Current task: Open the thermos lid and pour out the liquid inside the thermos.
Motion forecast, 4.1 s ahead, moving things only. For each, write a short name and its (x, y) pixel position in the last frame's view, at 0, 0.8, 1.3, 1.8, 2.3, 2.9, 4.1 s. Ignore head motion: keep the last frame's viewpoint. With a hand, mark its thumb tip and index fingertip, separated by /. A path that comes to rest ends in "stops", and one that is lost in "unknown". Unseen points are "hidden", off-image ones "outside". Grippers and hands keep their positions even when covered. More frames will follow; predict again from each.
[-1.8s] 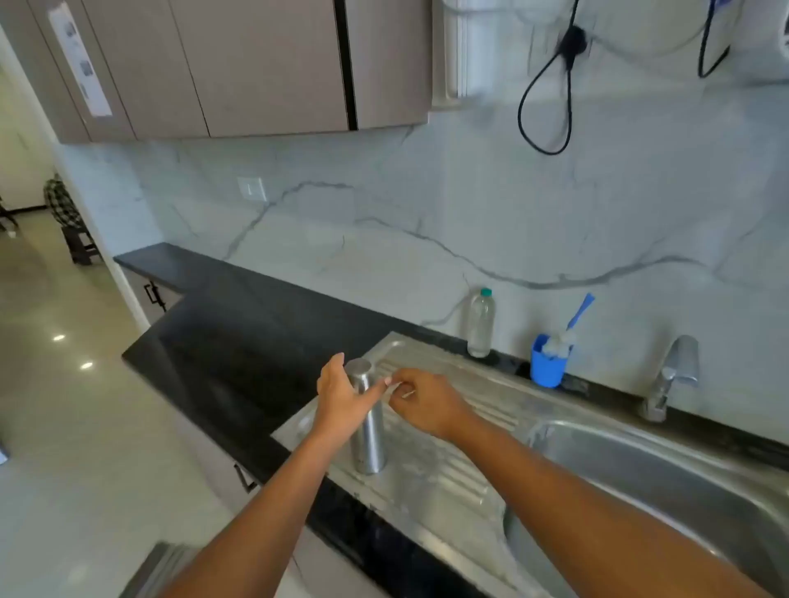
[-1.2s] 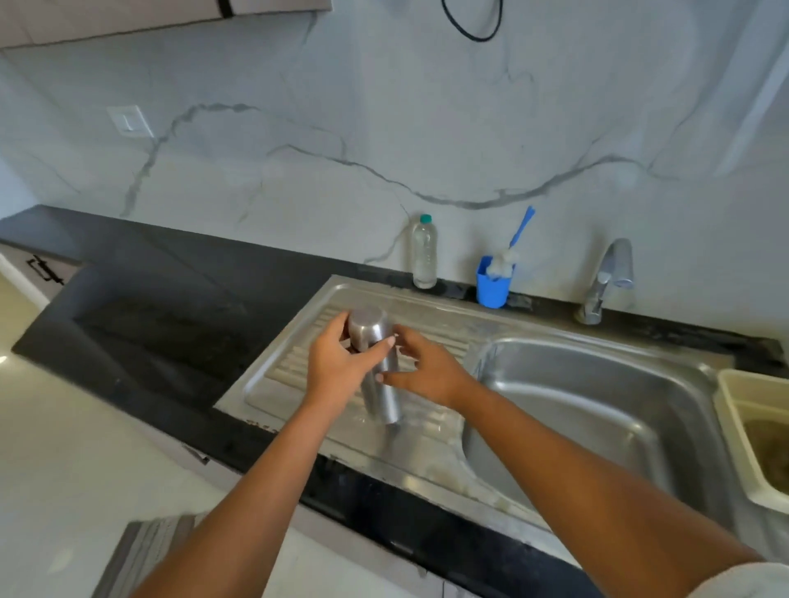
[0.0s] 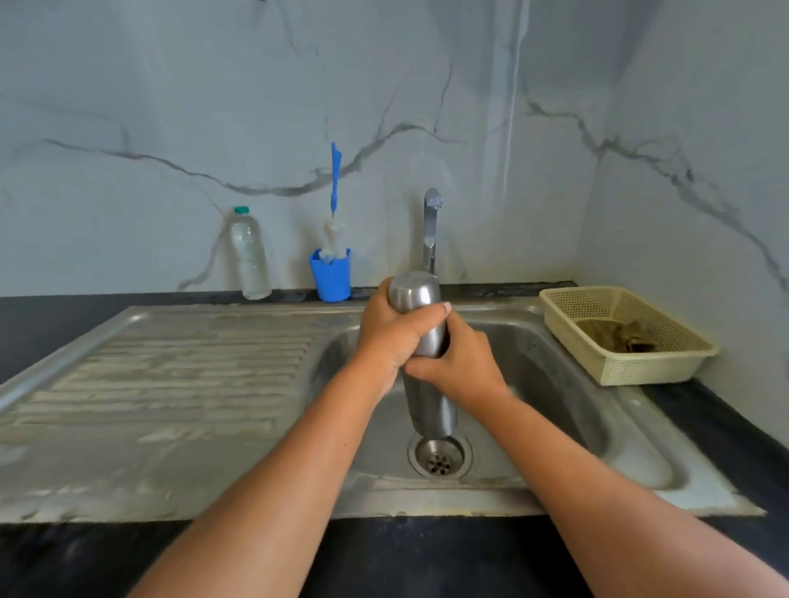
steel thermos body: (428, 385) (430, 393) (434, 382) (440, 381) (439, 370) (402, 376) (387, 395)
steel thermos cup lid: (415, 297) (424, 301) (430, 296) (426, 297) (399, 288) (343, 282) hidden
black thermos stopper: hidden hidden hidden hidden hidden (390, 291) (367, 308)
left hand: (449, 306)/(424, 288) (446, 321)/(423, 295) (439, 314)/(412, 297) (439, 314)/(419, 294) (423, 288)/(402, 286) (371, 269)/(350, 279) (357, 330)/(310, 295)
right hand: (400, 362)/(418, 328) (402, 360)/(423, 326) (403, 354)/(427, 322) (404, 355)/(428, 322) (399, 361)/(421, 317) (371, 349)/(398, 324) (352, 373)/(375, 332)

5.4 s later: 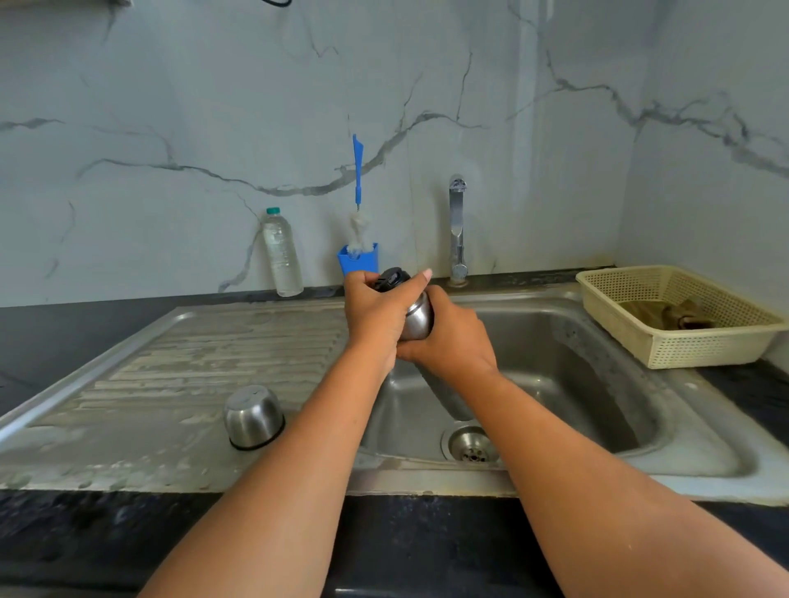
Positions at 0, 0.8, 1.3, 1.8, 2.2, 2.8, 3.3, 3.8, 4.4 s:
steel thermos body: (435, 358) (439, 366) (440, 366) (439, 368) (439, 364) (424, 365) (405, 378) (414, 373) (454, 332)
black thermos stopper: (392, 281) (412, 280) (412, 281) (410, 281) (408, 274) (337, 279) (190, 393) (198, 411) (194, 412)
left hand: (430, 272)/(388, 277) (427, 292)/(422, 277) (438, 288)/(425, 280) (440, 290)/(424, 280) (428, 278)/(402, 273) (348, 268)/(341, 265) (195, 417)/(210, 379) (199, 423)/(212, 369) (466, 355)/(442, 310)
right hand: (395, 345)/(414, 305) (400, 344)/(425, 310) (401, 343)/(425, 309) (399, 343)/(422, 310) (400, 345)/(424, 311) (386, 355)/(406, 315) (367, 378)/(379, 324) (374, 367)/(390, 318) (428, 301)/(455, 282)

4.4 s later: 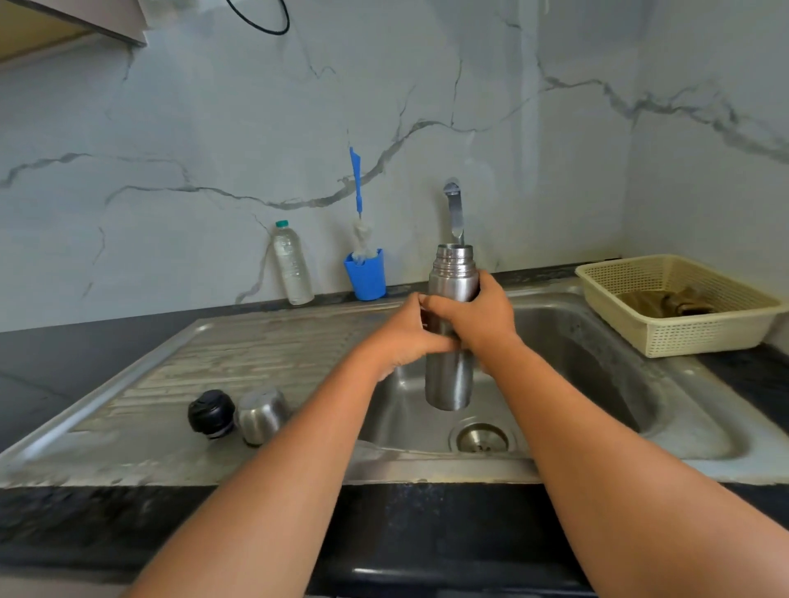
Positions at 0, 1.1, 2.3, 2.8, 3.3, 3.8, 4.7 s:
steel thermos body: (451, 329) (415, 323) (385, 319) (384, 314) (383, 304) (383, 293) (386, 285)
left hand: (463, 351)/(440, 309) (431, 347)/(419, 290) (394, 336)/(405, 286) (390, 332)/(407, 284) (383, 320)/(407, 279) (380, 317)/(411, 275) (382, 309)/(414, 268)
right hand: (424, 300)/(451, 281) (543, 228)/(528, 245) (460, 286)/(483, 252) (459, 286)/(485, 254) (461, 283)/(487, 252) (464, 278)/(487, 250) (469, 272)/(494, 244)

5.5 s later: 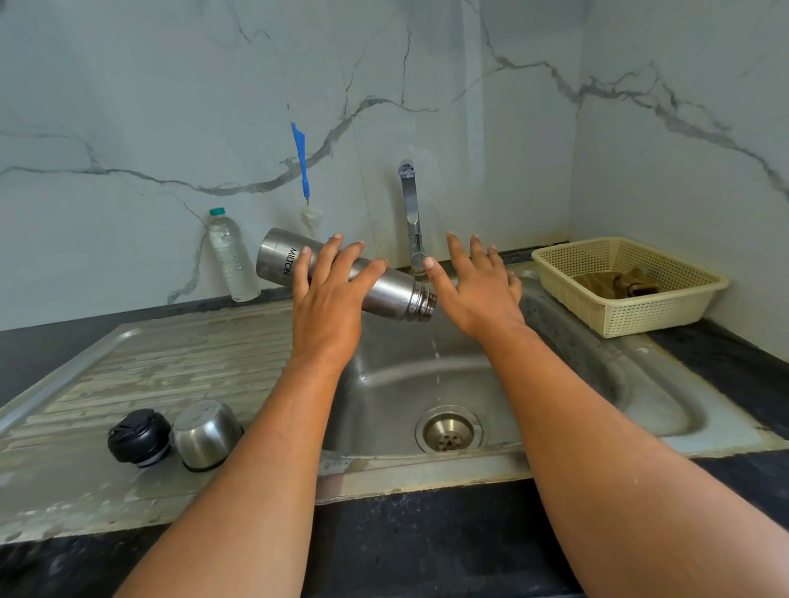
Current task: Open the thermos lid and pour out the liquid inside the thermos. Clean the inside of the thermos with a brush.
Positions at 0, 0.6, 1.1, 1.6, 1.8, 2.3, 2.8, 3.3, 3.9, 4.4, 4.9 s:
steel thermos body: (344, 275) (353, 290) (329, 291) (324, 294) (325, 296) (327, 299) stops
blue and white bottle brush: (308, 212) (308, 212) (308, 212) (305, 209) (308, 211) (303, 192) (312, 184) (323, 198) (324, 206) (324, 191) (332, 188)
left hand: (345, 302)/(374, 258) (360, 309)/(344, 255) (350, 275)/(317, 283) (346, 278)/(315, 288) (346, 281)/(316, 289) (347, 282)/(316, 291) (348, 284)/(317, 292) stops
right hand: (432, 259)/(452, 231) (457, 231)/(457, 235) (400, 248)/(397, 263) (285, 157)/(307, 155) (284, 154)/(302, 155) (280, 127)/(296, 130) (303, 115)/(311, 121) (331, 142)/(334, 145) (336, 149)/(341, 154) (335, 131)/(340, 128) (352, 132)/(358, 133)

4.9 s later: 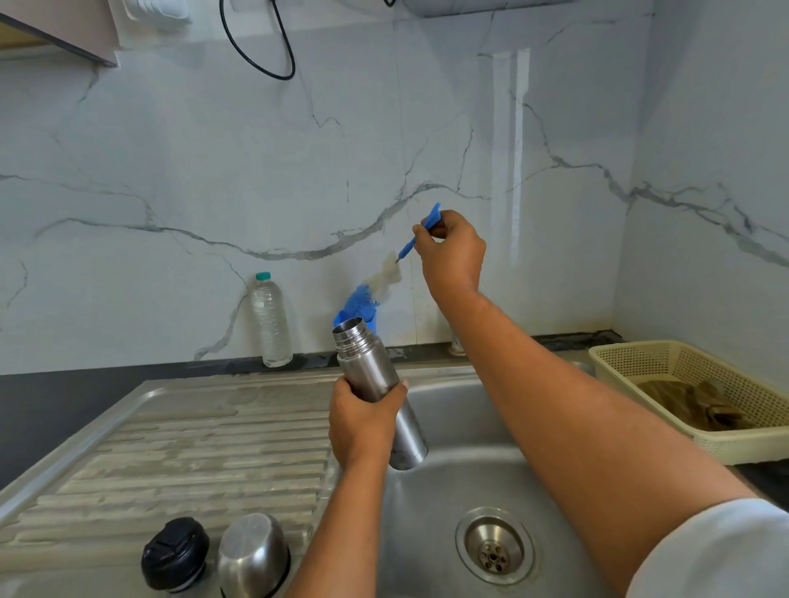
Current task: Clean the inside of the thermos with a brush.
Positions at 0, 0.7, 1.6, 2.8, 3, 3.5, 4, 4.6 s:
steel thermos body: (381, 395) (391, 394) (401, 391) (380, 378) (379, 378) (399, 384) (397, 386) (432, 387)
blue and white bottle brush: (388, 270) (502, 320) (596, 335) (609, 359) (603, 361) (567, 371) (561, 372) (540, 376)
left hand: (407, 381)/(370, 381) (420, 388)/(382, 377) (434, 409)/(401, 383) (406, 405)/(396, 346) (405, 406)/(398, 348) (422, 417)/(427, 355) (420, 416)/(426, 356) (447, 417)/(455, 355)
right hand: (422, 225)/(427, 226) (587, 329)/(601, 336) (731, 316)/(718, 329) (732, 327)/(716, 336) (722, 329)/(708, 337) (663, 332)/(656, 337) (650, 336)/(646, 342) (599, 344)/(585, 346)

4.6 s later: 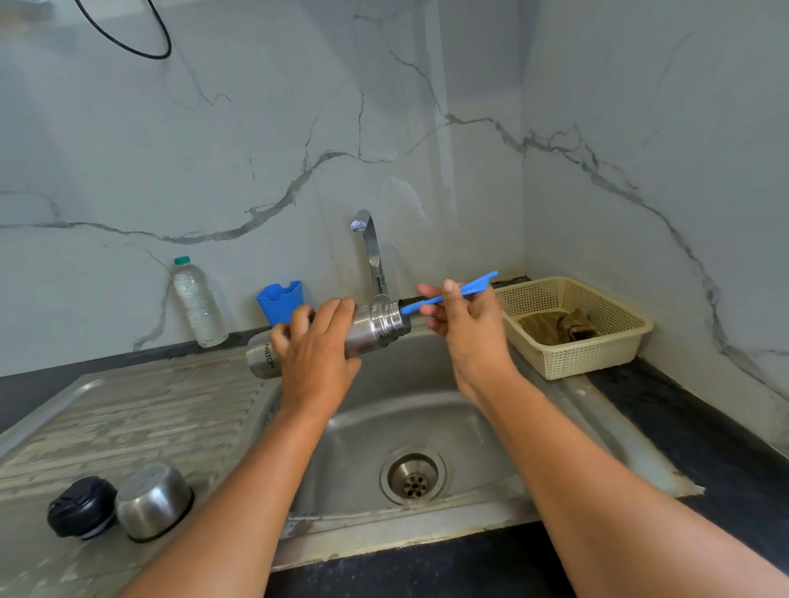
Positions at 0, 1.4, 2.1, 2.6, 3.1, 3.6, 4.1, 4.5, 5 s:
steel thermos body: (327, 340) (331, 298) (298, 319) (313, 311) (315, 311) (278, 321) (271, 312) (286, 304) (293, 303)
blue and white bottle brush: (394, 313) (405, 340) (374, 356) (372, 357) (375, 360) (355, 357) (353, 358) (357, 352) (369, 349)
left hand: (345, 366)/(345, 309) (320, 339)/(305, 282) (332, 298)/(347, 315) (346, 306)/(352, 317) (351, 309)/(359, 322) (302, 312)/(316, 314) (315, 302)/(316, 307) (323, 308)/(323, 310) (325, 306)/(326, 309)
right hand: (455, 281)/(447, 285) (413, 333)/(409, 358) (383, 366)/(392, 383) (375, 360)/(378, 386) (376, 364)/(377, 388) (379, 361)/(377, 384) (379, 380)/(373, 380) (377, 374)/(374, 382) (383, 379)/(393, 369)

